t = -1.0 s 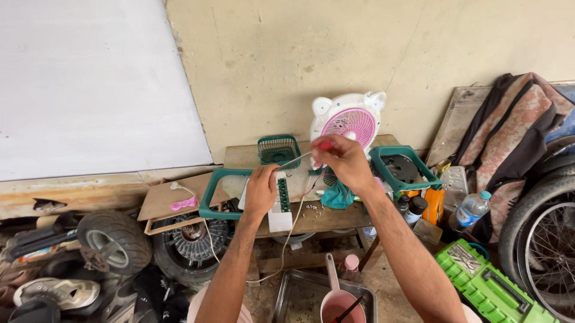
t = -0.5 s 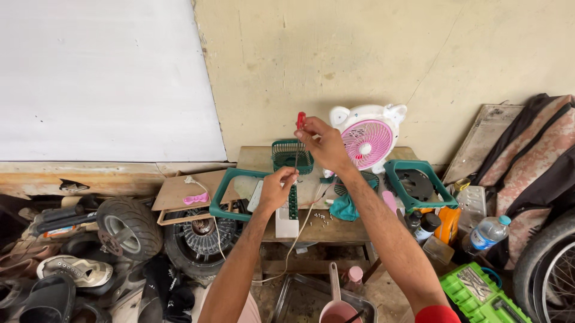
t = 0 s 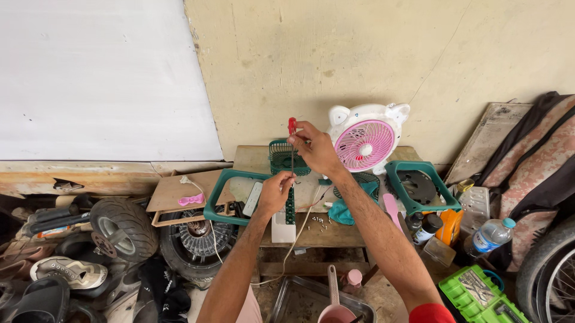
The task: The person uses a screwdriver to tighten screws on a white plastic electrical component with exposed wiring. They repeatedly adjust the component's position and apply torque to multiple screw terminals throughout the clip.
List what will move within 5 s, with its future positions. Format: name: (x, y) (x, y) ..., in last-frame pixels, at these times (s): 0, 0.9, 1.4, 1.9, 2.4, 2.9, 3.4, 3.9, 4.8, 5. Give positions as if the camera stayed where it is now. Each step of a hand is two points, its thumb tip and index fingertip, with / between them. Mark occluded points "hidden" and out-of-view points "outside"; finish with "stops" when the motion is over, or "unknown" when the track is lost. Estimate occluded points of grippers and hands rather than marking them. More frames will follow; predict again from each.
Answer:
red-handled screwdriver: (293, 150) (292, 152) (286, 155) (287, 150) (293, 157) (290, 156) (284, 157) (289, 157) (281, 156) (283, 158)
left hand: (293, 181)/(294, 177) (292, 185)/(291, 179) (291, 188)/(290, 180) (290, 187)/(291, 179) (288, 193)/(293, 179) (291, 195)/(292, 182) stops
right hand: (291, 141)/(293, 128) (293, 130)/(291, 123) (285, 130)/(277, 119) (285, 131)/(277, 116) (284, 133)/(294, 129) (279, 140)/(295, 137) (277, 141)/(284, 134) (277, 136)/(293, 133) (272, 139)/(277, 134) (274, 145)/(285, 139)

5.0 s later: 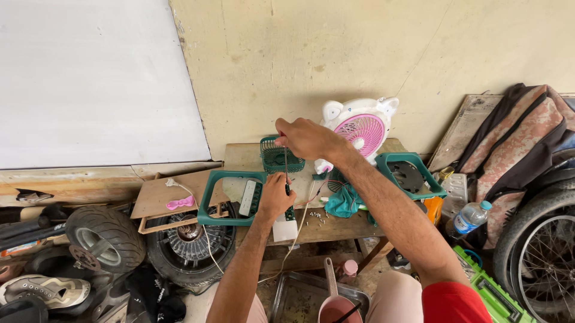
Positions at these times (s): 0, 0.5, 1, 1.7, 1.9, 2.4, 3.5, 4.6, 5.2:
right hand: (277, 142)/(287, 136) (275, 140)/(280, 134) (265, 129)/(274, 128) (268, 131)/(276, 130) (276, 122)/(288, 128) (276, 135)/(278, 126) (284, 134)/(297, 129) (279, 132)/(283, 129) (290, 129)/(299, 127)

